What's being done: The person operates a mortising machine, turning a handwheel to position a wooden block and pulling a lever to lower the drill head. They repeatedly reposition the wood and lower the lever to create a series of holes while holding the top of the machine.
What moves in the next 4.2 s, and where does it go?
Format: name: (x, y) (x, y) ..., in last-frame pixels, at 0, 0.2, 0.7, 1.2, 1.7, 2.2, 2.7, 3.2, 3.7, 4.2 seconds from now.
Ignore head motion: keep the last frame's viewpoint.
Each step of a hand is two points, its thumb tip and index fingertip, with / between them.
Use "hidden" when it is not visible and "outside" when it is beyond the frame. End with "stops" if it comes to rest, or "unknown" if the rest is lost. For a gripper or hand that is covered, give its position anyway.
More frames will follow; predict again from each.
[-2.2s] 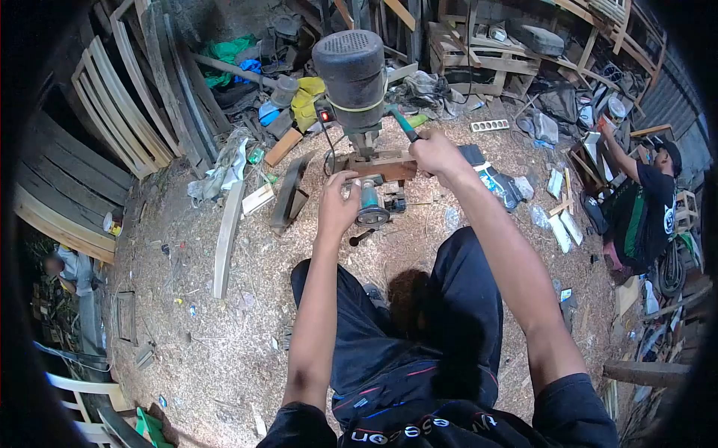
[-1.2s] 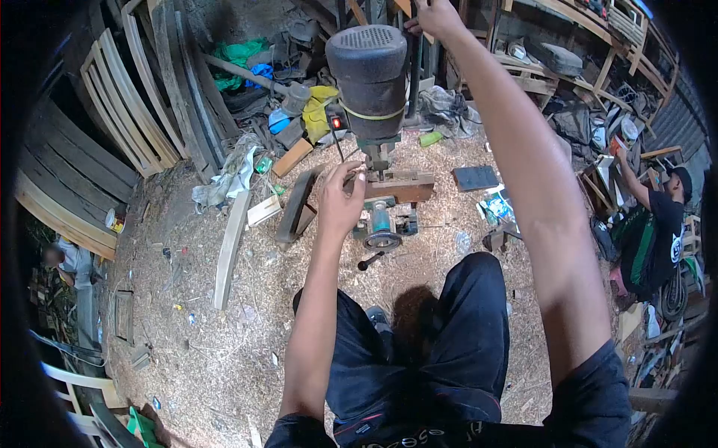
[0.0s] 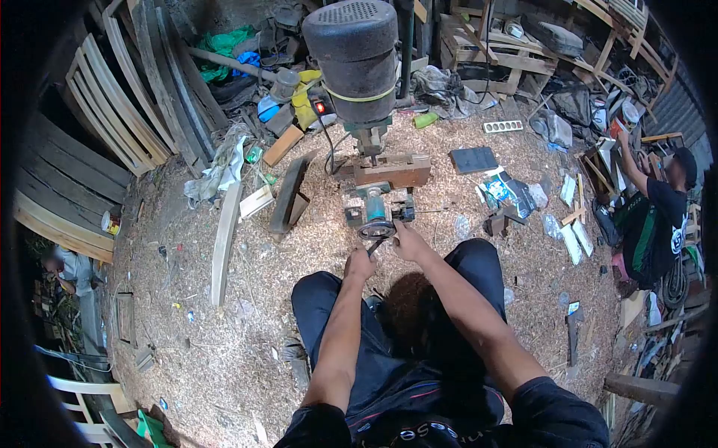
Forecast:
left hand: (371, 256)/(360, 248) (372, 255)/(362, 247) (373, 255)/(363, 252) (376, 258)/(367, 250) (373, 237)/(354, 222) (366, 218)/(366, 220) (361, 217)/(366, 226) (357, 216)/(367, 226) (362, 217)/(366, 226) (361, 219)/(361, 223)
right hand: (395, 240)/(396, 223) (394, 240)/(396, 219) (385, 238)/(394, 225) (393, 235)/(394, 225) (388, 234)/(393, 218) (385, 215)/(385, 223) (383, 215)/(387, 226) (384, 211)/(386, 226) (375, 215)/(387, 225) (406, 213)/(418, 216)

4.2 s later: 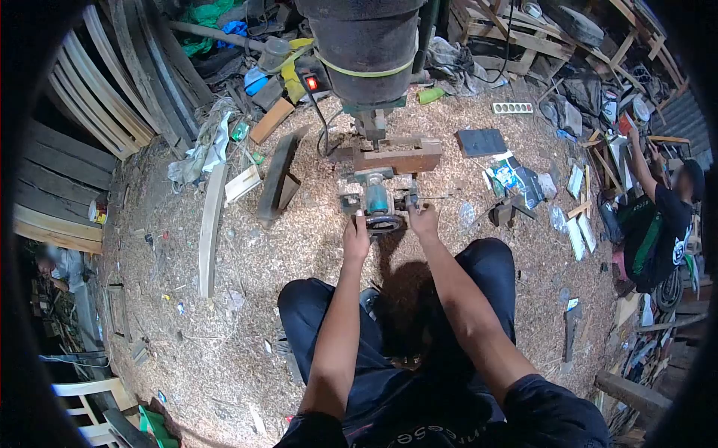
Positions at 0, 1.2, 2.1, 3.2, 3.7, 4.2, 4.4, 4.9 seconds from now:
right hand: (410, 203)/(422, 205) (410, 208)/(418, 211) (416, 200)/(404, 207) (422, 205)/(409, 213) (417, 206)/(414, 209) (417, 206)/(407, 205) (422, 199)/(416, 212) (413, 205)/(412, 206)

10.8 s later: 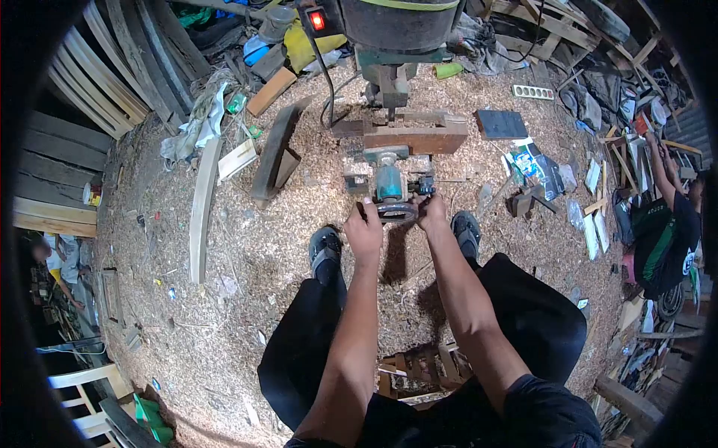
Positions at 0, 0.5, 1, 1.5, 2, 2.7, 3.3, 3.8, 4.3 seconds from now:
left hand: (367, 200)/(368, 207) (367, 199)/(368, 206) (365, 199)/(369, 207) (367, 199)/(368, 208) (365, 200)/(370, 206) (367, 200)/(369, 208) (367, 200)/(370, 207) (362, 202)/(367, 206) (405, 230)/(397, 240)
right hand: (433, 186)/(422, 190) (429, 187)/(427, 191) (426, 187)/(425, 186) (424, 185)/(429, 181) (432, 187)/(424, 189) (434, 183)/(421, 199) (436, 186)/(424, 198) (422, 190)/(430, 190) (436, 199)/(430, 207)

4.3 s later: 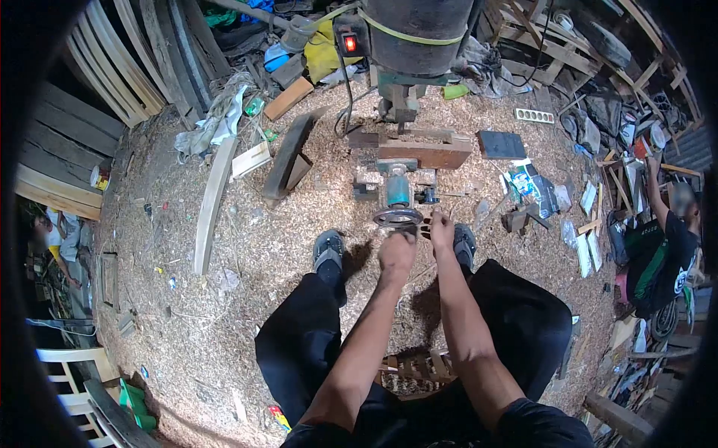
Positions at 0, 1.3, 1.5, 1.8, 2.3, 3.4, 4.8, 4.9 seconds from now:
machine feed lever with green grip: hidden outside outside outside outside (523, 41) (513, 96) (512, 96)
grey motor drill head: (415, 34) (415, 34) (415, 34) (415, 34) outside outside (411, 4) (413, 5)
left hand: (406, 234)/(398, 243) (347, 178)/(343, 187) outside outside outside outside (441, 131)/(415, 53) (440, 127)/(415, 50)
right hand: (436, 209)/(430, 216) (483, 147)/(471, 152) outside unknown

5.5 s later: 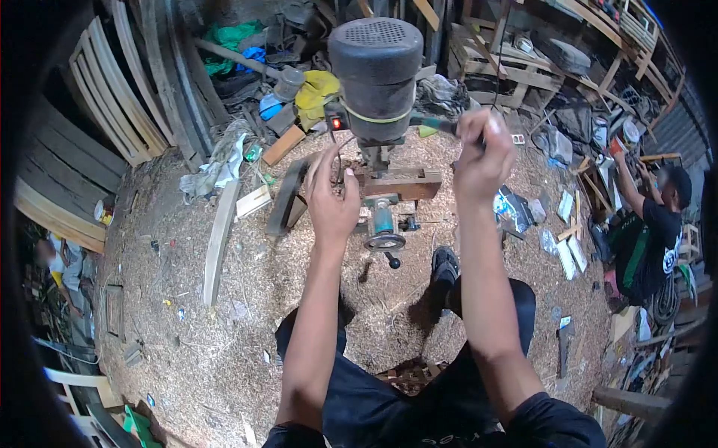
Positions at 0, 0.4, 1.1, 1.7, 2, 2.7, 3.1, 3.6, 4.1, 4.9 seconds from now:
machine feed lever with green grip: (447, 127) (436, 53) outside outside (420, 63) (420, 63) (420, 63) (420, 63) (420, 63) (417, 2)
grey motor drill head: (376, 76) (377, 64) stops
left hand: (347, 171)/(338, 144) (348, 168)/(339, 149) (352, 17)/(333, 2) (349, 9)/(337, 2) (334, 126)/(323, 116) (366, 241)/(366, 243) (370, 242)/(366, 236) (368, 238)/(367, 235) (368, 110)/(361, 98) (377, 8)/outside
right hand: (494, 117)/(471, 131) outside outside outside (443, 54)/(443, 53) (388, 266)/(402, 244) (401, 259)/(404, 244) (405, 256)/(409, 240) (471, 106)/(470, 96) outside

